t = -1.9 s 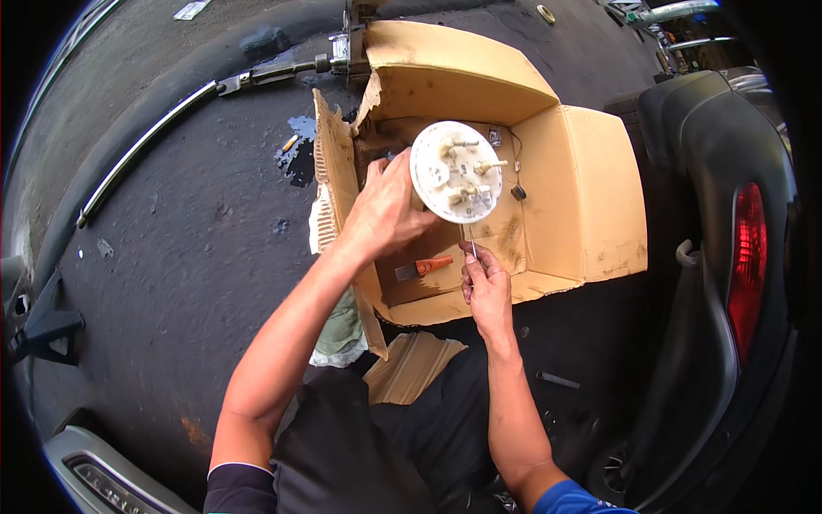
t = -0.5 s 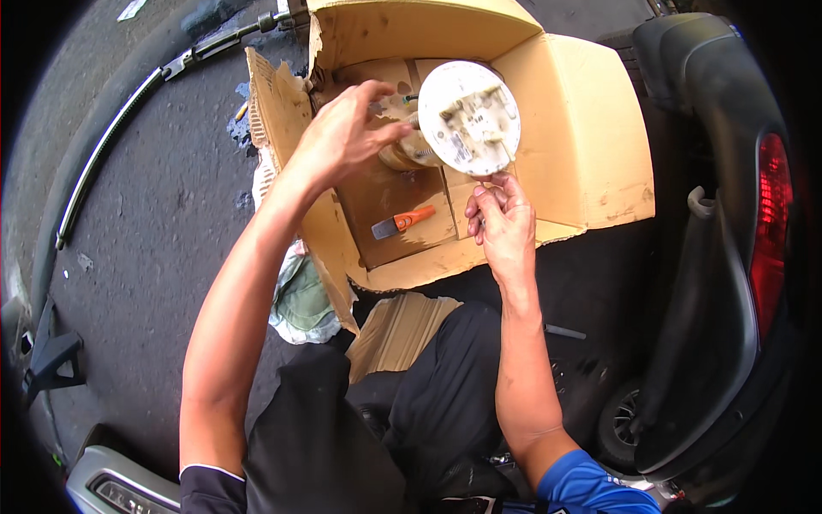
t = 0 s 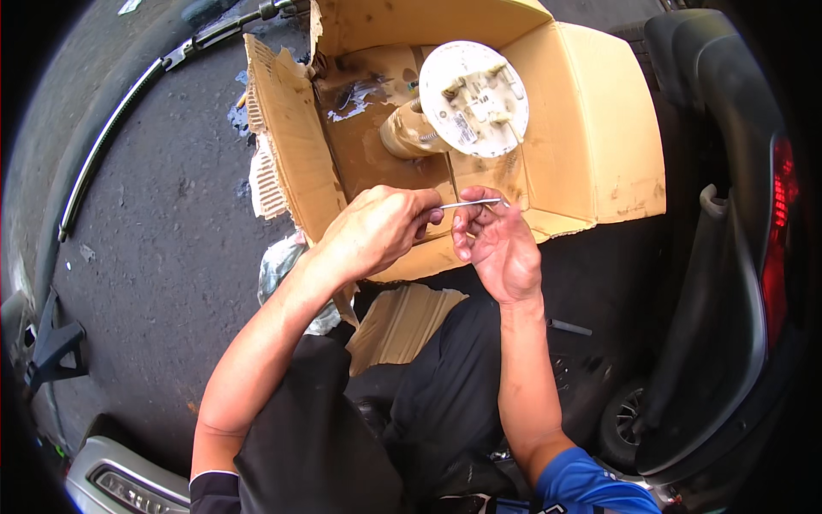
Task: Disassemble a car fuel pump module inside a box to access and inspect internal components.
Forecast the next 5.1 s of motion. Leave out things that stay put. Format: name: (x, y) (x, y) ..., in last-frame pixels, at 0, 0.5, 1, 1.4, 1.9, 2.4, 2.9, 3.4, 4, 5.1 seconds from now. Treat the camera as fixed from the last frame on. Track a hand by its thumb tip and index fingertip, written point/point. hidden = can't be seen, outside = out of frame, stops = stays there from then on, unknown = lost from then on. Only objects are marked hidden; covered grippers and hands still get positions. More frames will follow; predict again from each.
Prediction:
fuel pump assembly with white round flange: (467, 102) (467, 102) (467, 102) (467, 102) (458, 46) (440, 30) (437, 35) (453, 71) (448, 97) (434, 94)
beige plastic reservoir cup: (406, 132) (406, 132) (406, 132) (406, 132) (416, 117) (407, 111) (407, 117) (416, 132) hidden hidden
thin L-shaped metal key: (467, 203) (466, 202) (449, 224) (493, 186) (483, 128) (455, 84) (441, 90) hidden hidden (472, 159)
left hand: (429, 218)/(427, 214) (438, 215)/(430, 220) (434, 223)/(426, 221) (435, 158)/(407, 100) (438, 74)/(418, 44) (439, 53)/(407, 9) (436, 60)/(408, 49) (416, 99)/(410, 75) (415, 122)/(422, 95) (404, 128)/(405, 104)
right hand: (523, 195)/(466, 195) (506, 189)/(481, 180) (477, 236)/(470, 220) (502, 203)/(500, 188) (504, 134)/(498, 124) (471, 83)/(460, 78) (451, 81)/(450, 73) (458, 125)/(452, 96) (451, 143)/(449, 102) (445, 159)/(447, 139)

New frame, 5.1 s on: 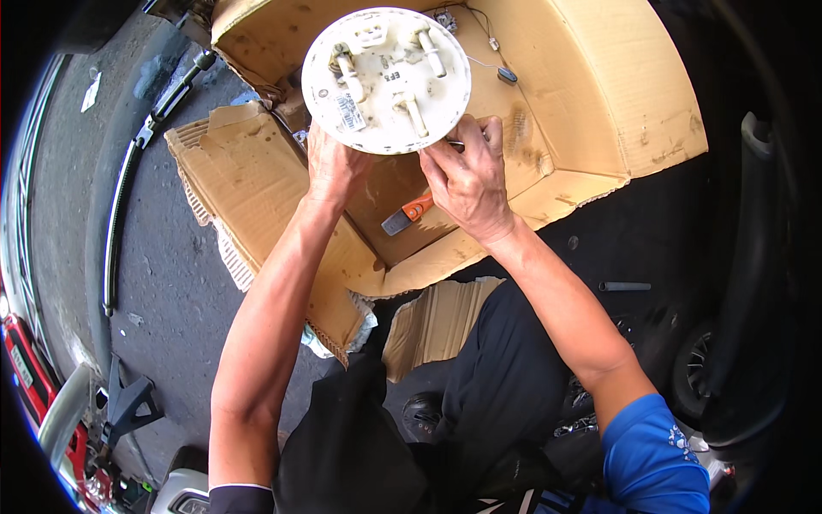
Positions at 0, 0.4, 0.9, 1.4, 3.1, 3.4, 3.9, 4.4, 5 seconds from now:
fuel pump assembly with white round flange: (387, 82) (383, 86) (378, 80) (373, 85) (352, 73) (331, 91) (332, 79) (303, 101) (302, 105)
beige plastic reservoir cup: hidden hidden hidden hidden hidden (390, 119) (386, 119) (352, 127) (383, 114)
thin L-shaped metal key: (453, 143) (453, 142) (452, 140) hidden (391, 140) (439, 125) (426, 106) (405, 89) (395, 83)
left hand: (376, 126)/(369, 100) (374, 127)/(367, 106) (367, 125)/(363, 103) (370, 125)/(362, 105) (368, 147)/(356, 117) (359, 152)/(344, 122) (381, 147)/(365, 121) (361, 161)/(333, 107) (347, 161)/(334, 115)
right hand: (424, 151)/(415, 131) (415, 146)/(404, 127) (420, 149)/(414, 132) (412, 142)/(401, 128) (406, 146)/(409, 140) (459, 132)/(457, 131) (433, 121)/(431, 117) (405, 111)/(412, 104) (379, 126)/(399, 109)

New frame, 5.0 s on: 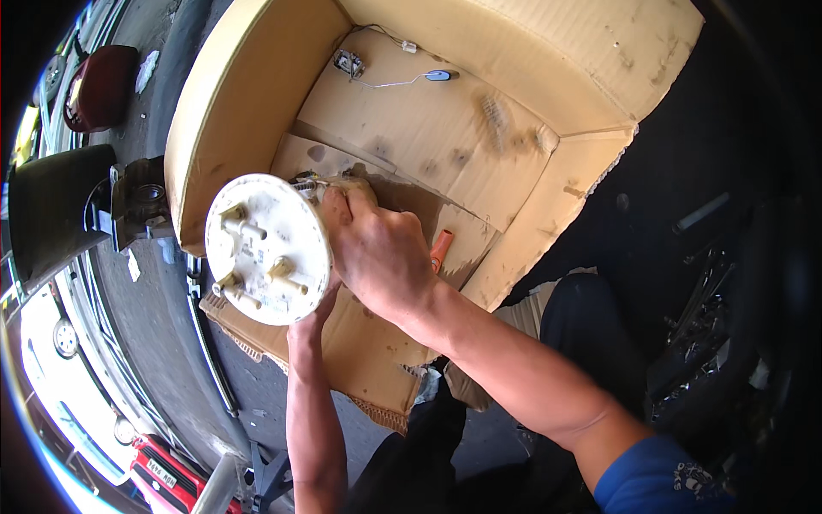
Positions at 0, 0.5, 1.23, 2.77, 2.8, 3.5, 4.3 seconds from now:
fuel pump assembly with white round flange: (272, 247) (276, 220) (269, 237) (310, 308) (307, 306) (307, 296) (313, 299)
beige plastic reservoir cup: (353, 193) (347, 202) (337, 216) (374, 241) (372, 241) (377, 234) (372, 267)
thin L-shaped metal key: (326, 184) (339, 193) (360, 207) hidden hidden hidden hidden
left hand: (344, 257)/(311, 224) (356, 243)/(330, 222) (352, 247)/(324, 229) (377, 310)/(349, 272) (376, 309)/(349, 271) (376, 305)/(361, 276) (394, 285)/(323, 247)
right hand: (339, 230)/(343, 207) (343, 189)/(343, 187) (369, 207)/(367, 193) (371, 292)/(369, 236) (371, 290)/(367, 234) (376, 279)/(366, 231) (378, 232)/(378, 232)

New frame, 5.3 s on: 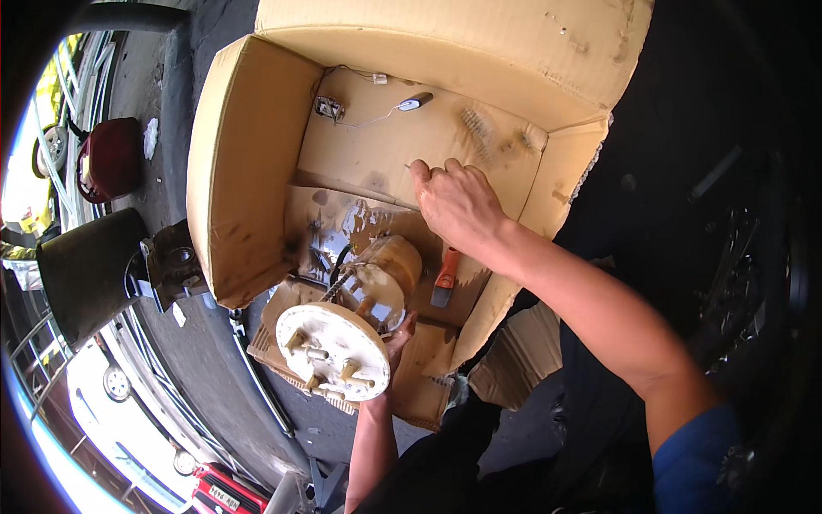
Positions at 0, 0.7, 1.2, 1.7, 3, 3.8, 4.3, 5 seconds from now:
fuel pump assembly with white round flange: (344, 334) (335, 334) (323, 332) (307, 315) (256, 375) (237, 335) (235, 349) (234, 369)
beige plastic reservoir cup: (392, 266) (383, 272) (380, 281) (364, 285) (377, 285) (364, 295) stops
thin L-shaped metal key: (410, 167) (454, 141) stops
left hand: (412, 312)/(344, 285) (410, 309)/(331, 286) (329, 335)/(301, 309) (301, 328)/(288, 299) (248, 418)/(231, 363) (203, 374)/(209, 342) (208, 377)/(210, 346) (207, 410)/(210, 374)
right hand: (426, 193)/(425, 176) (402, 301)/(366, 246) (392, 316)/(361, 247) (370, 324)/(339, 248) (392, 317)/(356, 245) (388, 318)/(354, 250) (387, 321)/(352, 253) (415, 323)/(384, 247)

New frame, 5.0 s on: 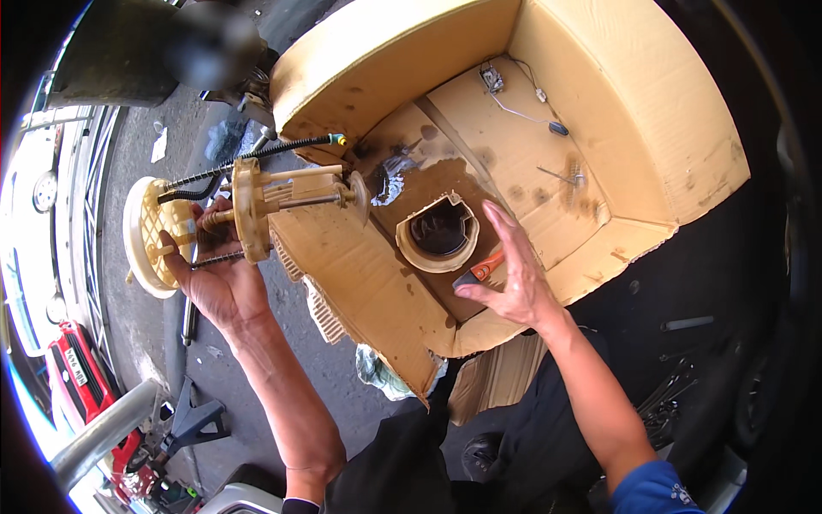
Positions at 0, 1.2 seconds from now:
fuel pump assembly with white round flange: (229, 218) (203, 258)
left hand: (160, 245)/(193, 205) (157, 274)/(172, 239)
right hand: (461, 288)/(490, 206) (546, 264)/(549, 239)

